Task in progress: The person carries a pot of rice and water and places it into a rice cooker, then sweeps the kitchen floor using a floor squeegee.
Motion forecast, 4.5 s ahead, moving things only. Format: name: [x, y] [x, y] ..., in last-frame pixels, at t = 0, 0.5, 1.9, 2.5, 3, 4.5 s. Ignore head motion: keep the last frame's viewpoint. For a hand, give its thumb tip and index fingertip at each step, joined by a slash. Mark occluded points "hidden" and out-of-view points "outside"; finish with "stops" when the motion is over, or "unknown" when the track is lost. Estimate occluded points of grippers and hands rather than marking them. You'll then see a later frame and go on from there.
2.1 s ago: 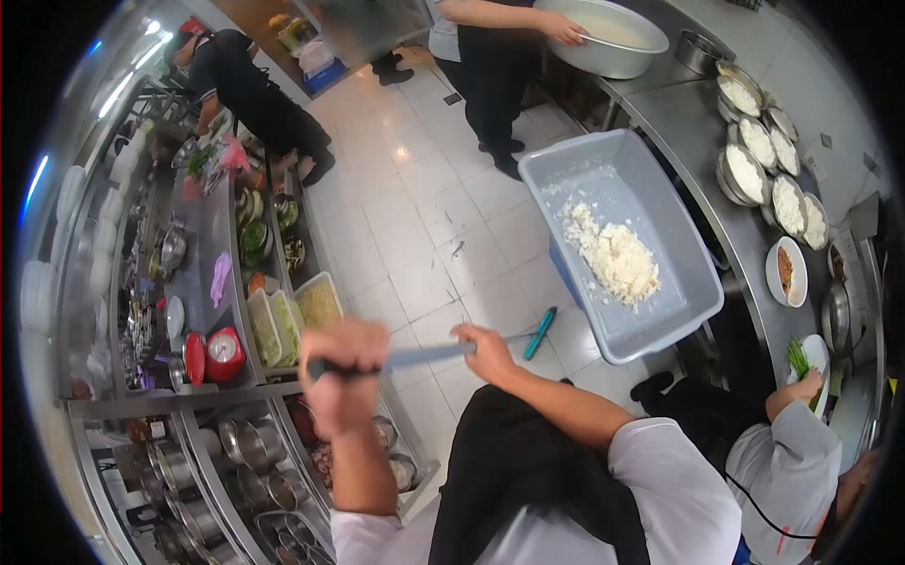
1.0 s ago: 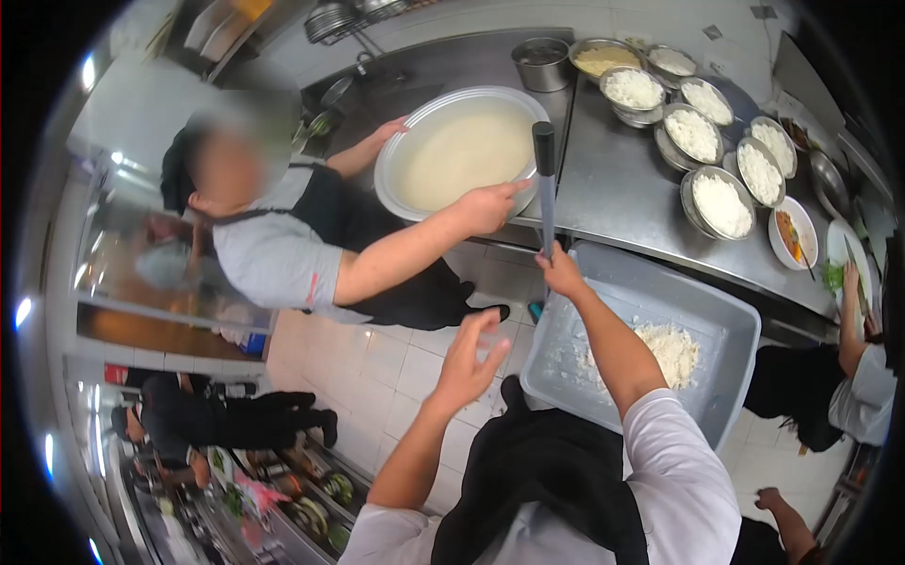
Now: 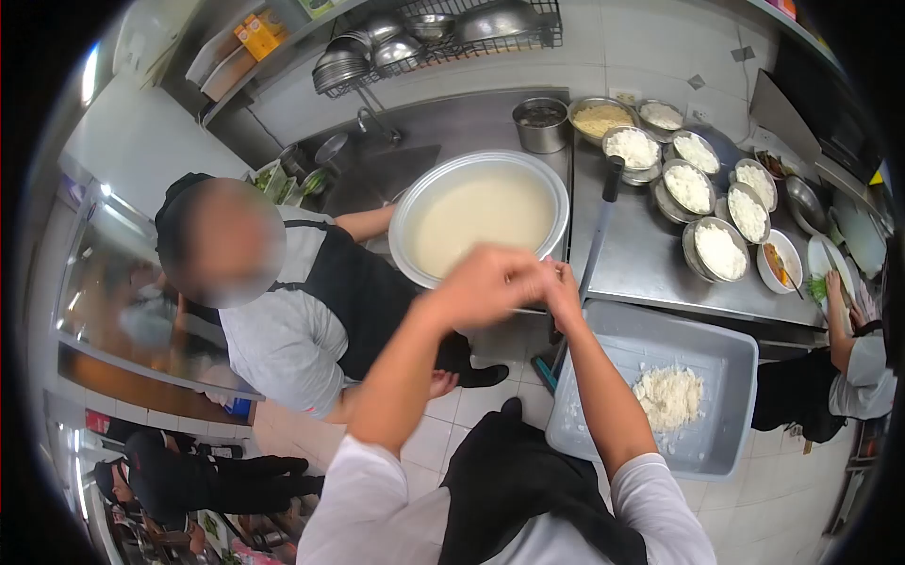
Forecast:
large rice cooker inner pot: [479, 219] [482, 225] [568, 431] [713, 541] outside hidden
left hand: [540, 274]/[534, 272] [439, 161]/[429, 170] [495, 307]/[483, 319] [750, 434]/[741, 435] [828, 501]/[821, 503] unknown
right hand: [547, 254]/[546, 262] [556, 227]/[560, 243] [692, 472]/[663, 467] outside unknown

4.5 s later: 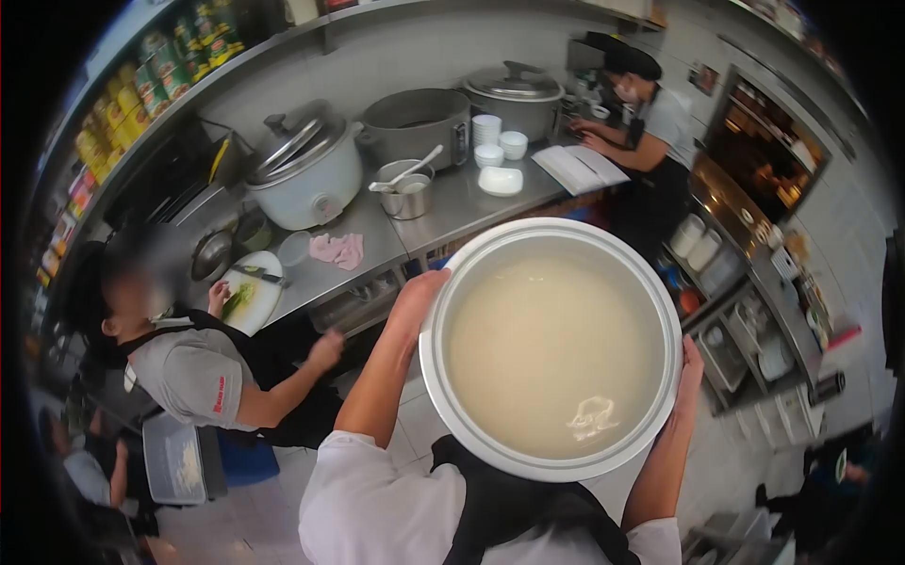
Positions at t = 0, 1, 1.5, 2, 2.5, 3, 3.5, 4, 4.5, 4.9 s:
large rice cooker inner pot: [552, 349] [510, 228] [509, 223] [496, 210] [483, 198] [461, 113] [426, 86] [420, 99] [418, 117] [418, 126]
left hand: [446, 268]/[459, 277] [431, 262]/[436, 261] [453, 270]/[448, 273] [429, 257]/[421, 262] [396, 226]/[394, 231] [371, 116]/[369, 126] [338, 92]/[341, 99] [347, 105]/[351, 112] [357, 121]/[359, 128] [359, 129]/[359, 140]
right hand: [685, 333]/[664, 328] [528, 146]/[516, 156] [498, 138]/[495, 153] [490, 129]/[487, 140] [484, 124]/[478, 134] [471, 63]/[466, 71] [447, 42]/[441, 49] [439, 57]/[434, 64] [437, 79]/[439, 88] [438, 89]/[443, 97]

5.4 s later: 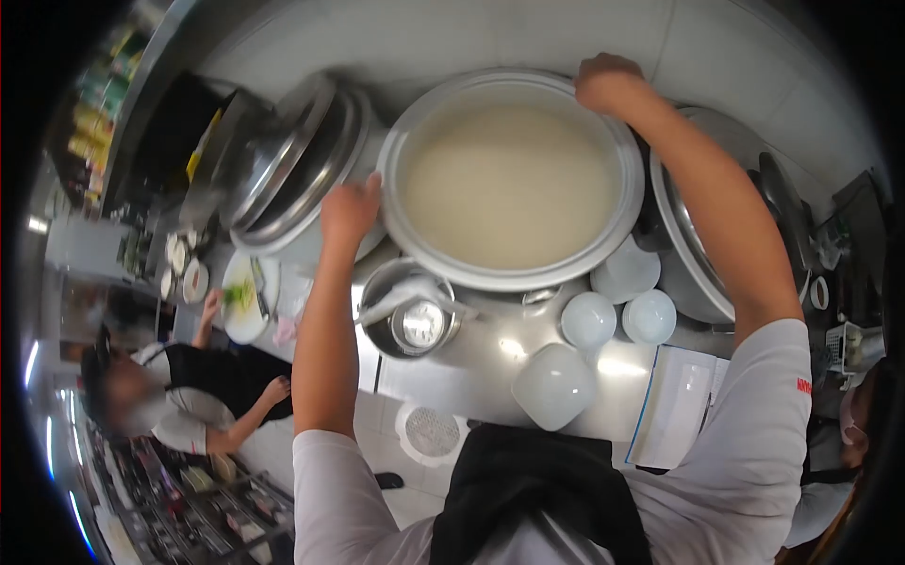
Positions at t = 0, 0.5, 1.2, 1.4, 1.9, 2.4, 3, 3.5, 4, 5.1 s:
long-handled floor squeegee with teal head: hidden hidden hidden hidden hidden [153, 306] [153, 306] [165, 297] [155, 347] [203, 498]
left hand: [377, 173]/[366, 197] [363, 490]/[361, 481] [455, 533]/[458, 533] [452, 545]/[461, 540] [369, 517]/[373, 514] [294, 491]/[300, 490] [254, 498]/[259, 503] [233, 486]/[240, 490] [192, 478]/[196, 482] [155, 482]/[159, 486]
right hand: [581, 80]/[594, 81] [345, 513]/[354, 500] [436, 512]/[443, 502] [471, 496]/[478, 489] [389, 516]/[384, 499] [296, 479]/[300, 474] [165, 380]/[166, 374] [147, 281]/[149, 276] [134, 342]/[131, 337] [221, 499]/[222, 498]

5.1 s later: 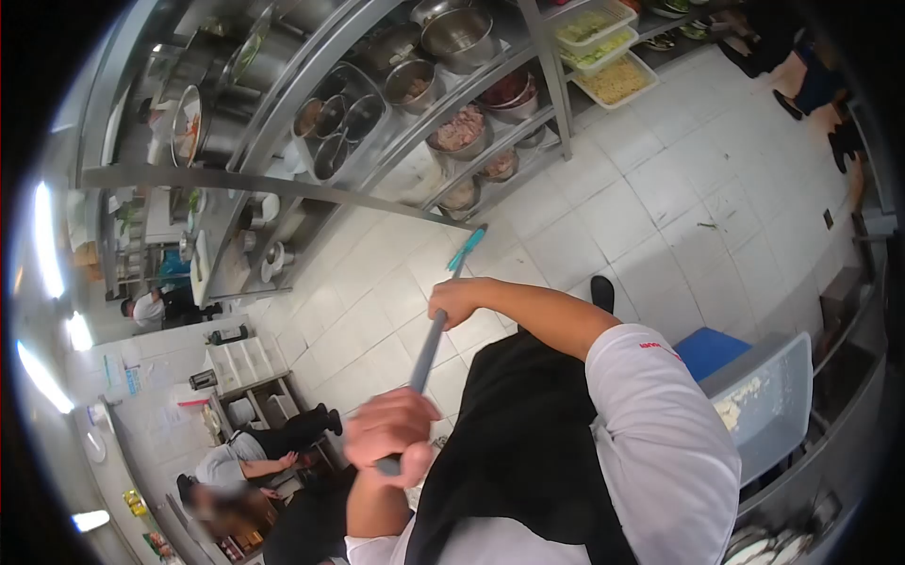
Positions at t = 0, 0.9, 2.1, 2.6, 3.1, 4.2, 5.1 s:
long-handled floor squeegee with teal head: [436, 328] [573, 233] [572, 261] [576, 240] [523, 145] [646, 63] [661, 95]
left hand: [433, 447]/[416, 443] [640, 300]/[627, 307] [606, 281]/[571, 321] [673, 210]/[625, 244] [428, 16]/[391, 70] outside [759, 67]/[739, 65]
right hand: [443, 322]/[446, 316] [550, 213]/[559, 218] [551, 264]/[567, 265] [555, 244]/[560, 248] [520, 156]/[533, 147] [623, 73]/[639, 64] [639, 93]/[644, 87]

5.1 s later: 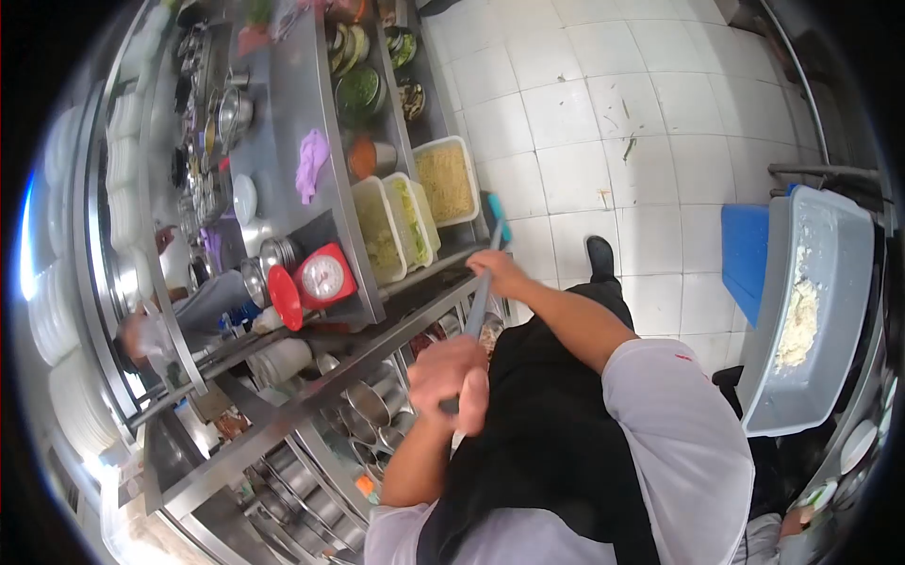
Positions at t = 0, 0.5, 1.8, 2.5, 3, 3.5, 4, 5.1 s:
long-handled floor squeegee with teal head: [482, 288] [498, 295] [613, 283] [532, 255] [438, 298] [432, 231] [607, 153] [676, 188]
left hand: [474, 386]/[469, 393] [531, 384]/[504, 398] [465, 311]/[461, 352] [381, 327]/[394, 346] [246, 363]/[263, 368] [230, 406]/[255, 399] [506, 113]/[496, 163] [569, 65]/[567, 92]
right hand: [472, 271]/[467, 263] [477, 269]/[476, 267] [600, 251]/[604, 262] [531, 222]/[534, 226] [460, 266]/[465, 263] [451, 184]/[459, 182] [599, 149]/[596, 144] [657, 202]/[654, 190]

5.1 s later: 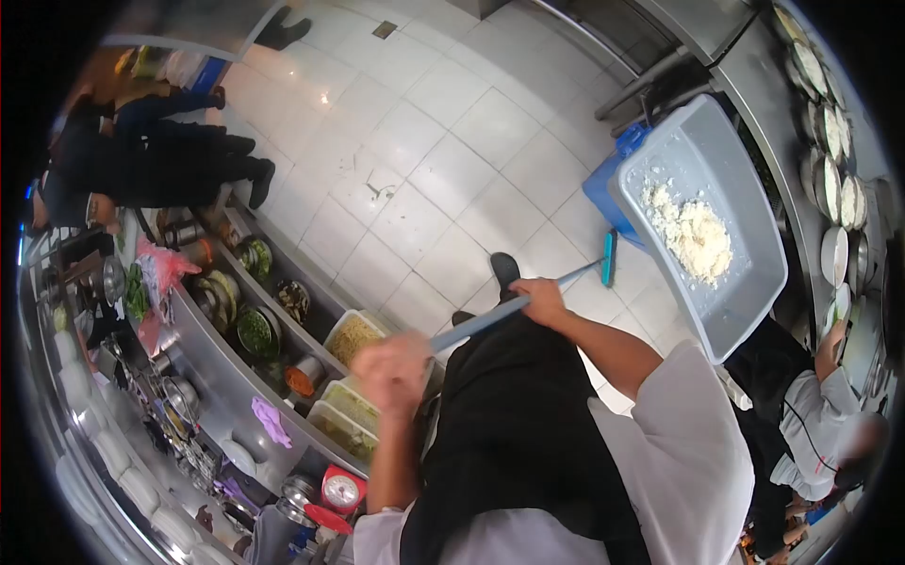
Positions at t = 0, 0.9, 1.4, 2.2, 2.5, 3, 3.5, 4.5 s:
long-handled floor squeegee with teal head: [506, 308] [373, 232] [514, 140] [422, 124] [468, 143] [360, 129] [533, 15] outside
left hand: [366, 363]/[379, 368] [210, 383]/[239, 395] [389, 134]/[415, 166] [193, 145]/[216, 213] [295, 163]/[318, 196] [142, 279]/[177, 295] outside outside
right hand: [512, 293]/[504, 284] [399, 220]/[386, 211] [515, 156]/[508, 152] [433, 168]/[419, 158] [474, 166]/[465, 157] [382, 138]/[368, 123] [535, 36]/[534, 34] [504, 9]/[504, 7]

